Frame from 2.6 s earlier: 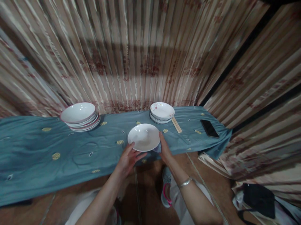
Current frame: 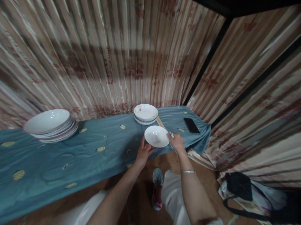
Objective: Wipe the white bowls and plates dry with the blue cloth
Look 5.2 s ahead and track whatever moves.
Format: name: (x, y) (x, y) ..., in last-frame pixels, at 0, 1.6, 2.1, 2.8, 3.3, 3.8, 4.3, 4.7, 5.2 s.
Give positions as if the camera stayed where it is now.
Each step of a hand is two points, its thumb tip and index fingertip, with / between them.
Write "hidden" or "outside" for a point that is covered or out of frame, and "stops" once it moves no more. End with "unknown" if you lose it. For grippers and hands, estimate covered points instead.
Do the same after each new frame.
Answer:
red-rimmed white bowl with flowers: (47, 122) (47, 122) (46, 125) (65, 131) (111, 148) (116, 145) (118, 144) stops
light blue cloth: (172, 135) (85, 136) (74, 131) (98, 140) (116, 149) (117, 153) (112, 139) (124, 146) (114, 152)
left hand: (152, 144)/(145, 136) (47, 135)/(22, 140) (47, 132)/(26, 129) (66, 143)/(40, 137) (108, 156)/(100, 147) (109, 149)/(106, 143) (110, 148)/(108, 142) stops
right hand: (169, 134)/(169, 137) (74, 128)/(77, 126) (66, 124)/(68, 117) (89, 132)/(93, 124) (114, 156)/(118, 139) (121, 156)/(112, 154) (115, 144)/(109, 137) (127, 148)/(123, 147) (115, 153)/(108, 149)

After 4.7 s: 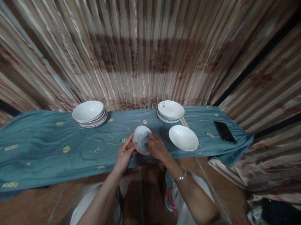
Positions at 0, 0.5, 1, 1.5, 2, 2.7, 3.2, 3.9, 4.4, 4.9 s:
red-rimmed white bowl with flowers: (142, 140) (144, 140) (142, 140) (144, 140) (145, 140) (144, 141) (145, 141) (146, 141) (146, 141) (147, 144)
light blue cloth: (146, 140) (138, 145) (144, 140) (142, 149) (139, 130) (150, 138) (144, 153) (140, 144) (145, 157) (149, 143)
left hand: (138, 143)/(133, 134) (138, 142)/(133, 134) (138, 143)/(134, 134) (138, 142)/(133, 134) (140, 143)/(136, 134) (140, 145)/(135, 135) (140, 144)/(135, 134) (143, 148)/(137, 135) (139, 146)/(135, 137) (142, 147)/(136, 137)
right hand: (149, 143)/(145, 142) (139, 146)/(132, 141) (145, 143)/(142, 140) (142, 149)/(137, 150) (141, 138)/(136, 129) (154, 139)/(151, 133) (146, 151)/(140, 150) (140, 141)/(139, 137) (143, 155)/(139, 155) (151, 143)/(147, 141)

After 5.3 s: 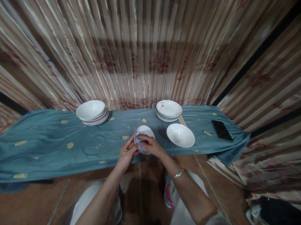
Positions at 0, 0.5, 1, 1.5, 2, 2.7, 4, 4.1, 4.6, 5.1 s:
red-rimmed white bowl with flowers: (144, 139) (145, 140) (144, 139) (143, 139) (139, 133) (142, 136) (130, 144) (129, 146) (131, 145) (132, 143)
light blue cloth: (140, 142) (151, 148) (142, 137) (141, 151) (146, 142) (158, 138) (133, 127) (128, 130) (131, 131) (142, 136)
left hand: (140, 143)/(135, 134) (141, 144)/(135, 134) (141, 144)/(136, 135) (139, 145)/(135, 135) (141, 146)/(133, 133) (124, 135)/(123, 129) (123, 138)/(129, 143) (121, 137)/(128, 144) (126, 139)/(131, 144) (124, 138)/(128, 140)
right hand: (138, 143)/(135, 139) (151, 148)/(148, 148) (143, 140)/(140, 132) (140, 150)/(137, 149) (146, 133)/(139, 139) (154, 126)/(152, 126) (136, 138)/(130, 129) (131, 145)/(124, 134) (136, 136)/(130, 128) (142, 131)/(138, 127)

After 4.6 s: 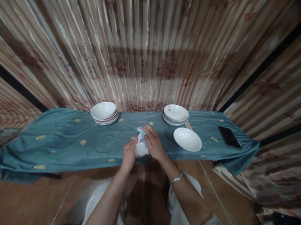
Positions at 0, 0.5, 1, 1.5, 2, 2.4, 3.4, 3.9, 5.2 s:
red-rimmed white bowl with flowers: (142, 144) (142, 142) (141, 141) (145, 138) (146, 149) (148, 151) (146, 146) (138, 141) (139, 143)
light blue cloth: (142, 131) (151, 137) (152, 145) (151, 150) (156, 137) (154, 133) (154, 133) (150, 136) (143, 138)
left hand: (138, 138)/(141, 143) (137, 137)/(139, 139) (133, 135)/(136, 138) (138, 136)/(142, 137) (140, 145)/(142, 144) (146, 151)/(146, 150) (140, 144)/(137, 142) (127, 139)/(129, 133) (139, 140)/(138, 138)
right hand: (146, 137)/(140, 129) (151, 133)/(146, 129) (151, 137)/(146, 137) (149, 136)/(143, 136) (154, 132)/(151, 136) (155, 130)/(152, 134) (157, 131)/(152, 135) (153, 138)/(151, 129) (144, 142)/(142, 132)

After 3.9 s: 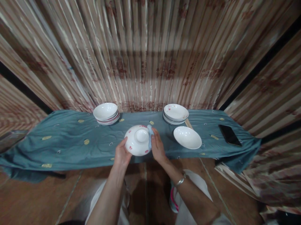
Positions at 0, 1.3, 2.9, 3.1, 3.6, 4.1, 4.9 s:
red-rimmed white bowl with flowers: (138, 140) (140, 141) (132, 138) (133, 138) (139, 141) stops
light blue cloth: (150, 134) (143, 137) (139, 157) (135, 164) (150, 137) (145, 134) (145, 139)
left hand: (128, 137)/(130, 133) (139, 139)/(138, 136) (126, 134)/(126, 133) (128, 135)/(127, 134) (135, 137)/(133, 136) stops
right hand: (153, 136)/(151, 128) (144, 140)/(142, 130) (141, 147)/(140, 155) (135, 155)/(139, 162) (152, 139)/(149, 134) (148, 144)/(144, 133) (150, 144)/(145, 141)

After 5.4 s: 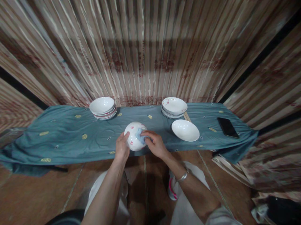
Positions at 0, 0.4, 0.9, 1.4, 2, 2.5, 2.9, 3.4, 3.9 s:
red-rimmed white bowl with flowers: (135, 136) (139, 137) (146, 141) (138, 136) (135, 133) (139, 131) (140, 132) (145, 134) (147, 136)
light blue cloth: (141, 135) (135, 132) (149, 127) (153, 138) (139, 150) (147, 146) (155, 139) (159, 135) (161, 131)
left hand: (132, 132)/(131, 130) (138, 134)/(136, 131) (143, 136)/(143, 134) (132, 132)/(131, 131) (132, 132)/(133, 132) (142, 137)/(143, 134) (148, 140)/(150, 138) (153, 144)/(156, 142) (139, 140)/(134, 132)
right hand: (146, 138)/(139, 137) (143, 138)/(136, 131) (153, 125)/(148, 124) (149, 131)/(147, 131) (134, 143)/(134, 145) (142, 139)/(143, 143) (157, 130)/(158, 139) (157, 132)/(157, 137) (159, 133)/(159, 136)

